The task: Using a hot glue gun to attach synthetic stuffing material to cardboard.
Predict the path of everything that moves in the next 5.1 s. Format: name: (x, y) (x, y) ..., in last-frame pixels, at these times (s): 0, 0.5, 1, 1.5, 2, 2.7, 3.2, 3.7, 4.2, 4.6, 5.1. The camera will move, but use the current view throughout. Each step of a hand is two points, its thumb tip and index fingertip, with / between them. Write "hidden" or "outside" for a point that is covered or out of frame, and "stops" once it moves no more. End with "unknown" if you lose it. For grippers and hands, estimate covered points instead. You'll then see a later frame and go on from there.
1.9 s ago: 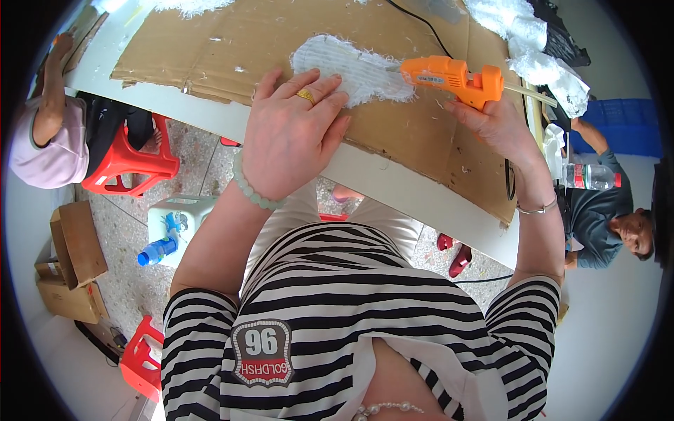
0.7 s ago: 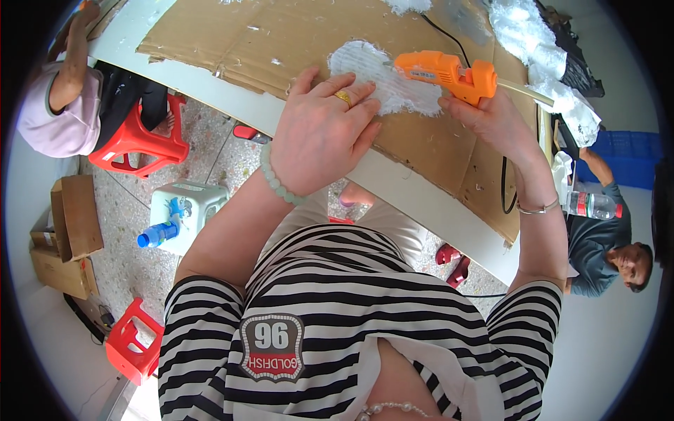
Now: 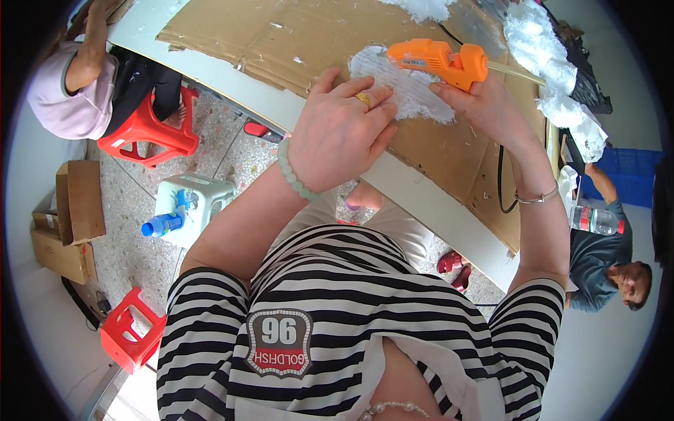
orange hot glue gun: (442, 59) (438, 56) (437, 58) (498, 81) (493, 92) (505, 96) (501, 95) (497, 95) stops
left hand: (385, 127)/(390, 108) (386, 126)/(389, 110) (386, 126)/(389, 110) (382, 126)/(389, 109) (379, 101)/(383, 84) (367, 41)/(368, 41) (368, 43)/(382, 45) (369, 56)/(387, 48) (372, 76)/(402, 42) (364, 77)/(394, 53) (397, 93)/(412, 69)
right hand: (434, 88)/(444, 85) (433, 84)/(441, 74) (433, 87)/(443, 75) (482, 96)/(469, 96) (477, 95)/(459, 84) (491, 93)/(471, 83) (488, 93)/(468, 83) (483, 93)/(465, 84) (476, 91)/(459, 81) (478, 90)/(460, 80) (482, 88)/(466, 77)

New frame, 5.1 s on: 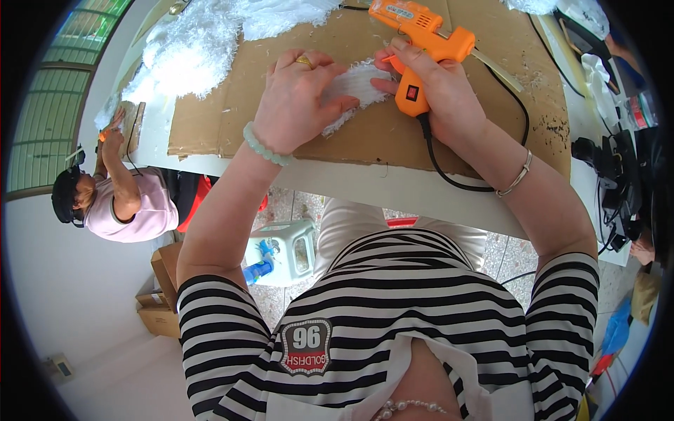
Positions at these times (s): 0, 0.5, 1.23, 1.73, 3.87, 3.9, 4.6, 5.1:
orange hot glue gun: (421, 32) (429, 25) (446, 18) (449, 7) (353, 69) (353, 70) (351, 74) (355, 69)
white fluffy-edged fabric cutout: (352, 86) (358, 86) (364, 86) (335, 96) (328, 105) stops
left hand: (346, 98)/(342, 70) (347, 99)/(358, 72) (350, 99)/(366, 84) (255, 124)/(247, 123) (355, 160)/(342, 136) stops
right hand: (399, 41)/(386, 41) (407, 37)/(393, 37) (420, 22)/(408, 20) (415, 18)/(402, 16) (352, 101)/(369, 88) (353, 103)/(370, 90) (348, 104)/(368, 91) (357, 102)/(369, 88)

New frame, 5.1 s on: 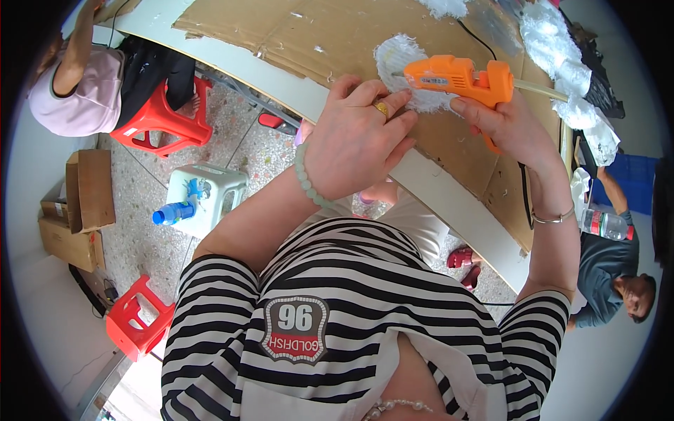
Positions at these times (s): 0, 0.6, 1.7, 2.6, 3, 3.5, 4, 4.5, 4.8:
orange hot glue gun: (462, 78) (466, 89) (459, 64) (461, 83) (459, 71) (455, 65) (454, 68) (491, 72) (499, 75)
right hand: (451, 102)/(453, 96) (456, 117)/(458, 106) (445, 89)/(451, 87) (451, 108)/(452, 99) (447, 97)/(448, 87) (443, 89)/(449, 88) (445, 91)/(449, 89) (488, 75)/(463, 90) (496, 74)/(465, 80)

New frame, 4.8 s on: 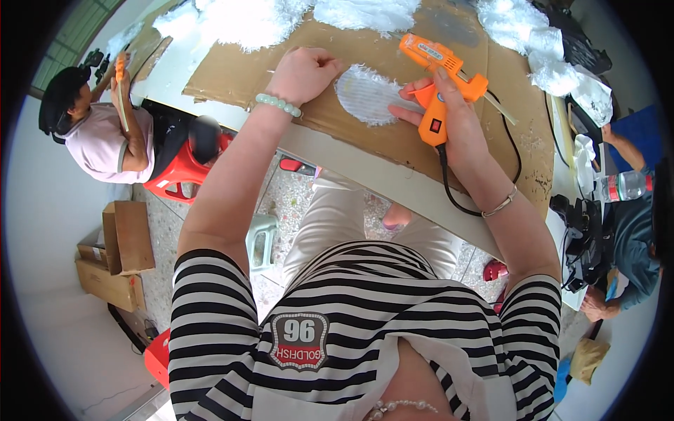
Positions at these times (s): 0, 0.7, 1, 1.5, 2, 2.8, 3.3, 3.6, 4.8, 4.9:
orange hot glue gun: (444, 68) (441, 72) (440, 74) (438, 74) (437, 74) (436, 74) (437, 72) (437, 73) (444, 84) (441, 98)
left hand: (337, 66)/(331, 65) (328, 72)/(339, 65) (331, 78)/(352, 76) (324, 80)/(348, 78) (308, 92)/(329, 85) (325, 92)/(352, 83) (312, 79)/(330, 69) (321, 103)/(321, 98) (327, 94)/(341, 87) (330, 91)/(343, 82)
right hand: (439, 68)/(416, 85) (432, 71)/(410, 78) (432, 71)/(408, 91) (428, 71)/(406, 89) (427, 71)/(406, 91) (426, 72)/(405, 90) (426, 71)/(405, 82) (428, 72)/(404, 86) (433, 99)/(423, 99) (429, 111)/(424, 112)

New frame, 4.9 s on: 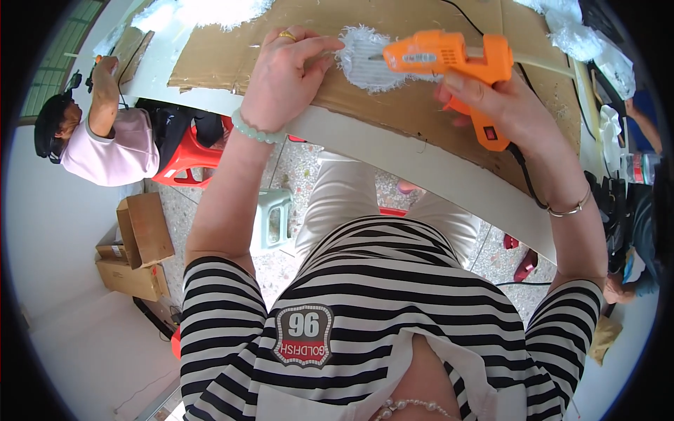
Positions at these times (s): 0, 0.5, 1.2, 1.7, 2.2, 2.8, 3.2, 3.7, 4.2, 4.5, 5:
orange hot glue gun: (455, 58) (428, 63) (430, 65) (452, 71) (488, 31) (466, 30) (465, 34) (460, 35) (459, 35) (457, 33) (452, 27)
left hand: (323, 58)/(336, 47) (347, 49)/(349, 42) (345, 44)/(345, 41) (346, 42)/(346, 41) (324, 69)/(327, 55) (342, 64)/(347, 61) (331, 61)/(336, 46) (345, 69)/(352, 64) (350, 48)/(348, 45) (320, 46)/(317, 41) (358, 105)/(361, 76)
right hand: (441, 74)/(435, 75) (414, 86)/(415, 86) (416, 93)/(429, 96) (441, 97)/(454, 101) (480, 39)/(457, 49) (450, 17)/(429, 29) (440, 23)/(424, 36) (434, 21)/(420, 26) stops

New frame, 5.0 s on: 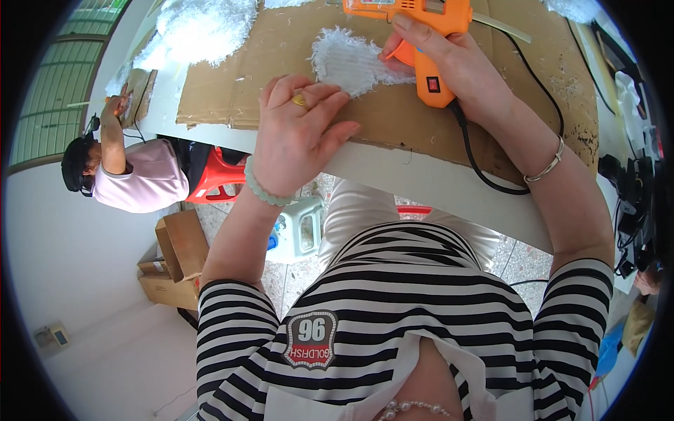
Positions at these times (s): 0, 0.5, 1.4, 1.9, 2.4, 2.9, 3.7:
orange hot glue gun: (419, 16) (418, 16) (413, 11) (413, 8) (436, 4) (450, 16) (452, 51)
white fluffy-edged fabric cutout: (356, 63) (356, 63) (359, 65) (357, 63) (363, 63) (370, 60) (370, 60)
left hand: (343, 120)/(338, 91) (328, 91)/(325, 80) (328, 73)/(330, 56) (315, 30)/(315, 4) (227, 59)/(232, 59) (300, 79)/(300, 80) (306, 58)/(313, 68)
right hand: (397, 20)/(382, 24) (392, 21)/(375, 14) (392, 19)/(382, 33) (395, 18)/(380, 31) (418, 6)/(400, 27) (441, 39)/(434, 43) (443, 81)/(444, 69)

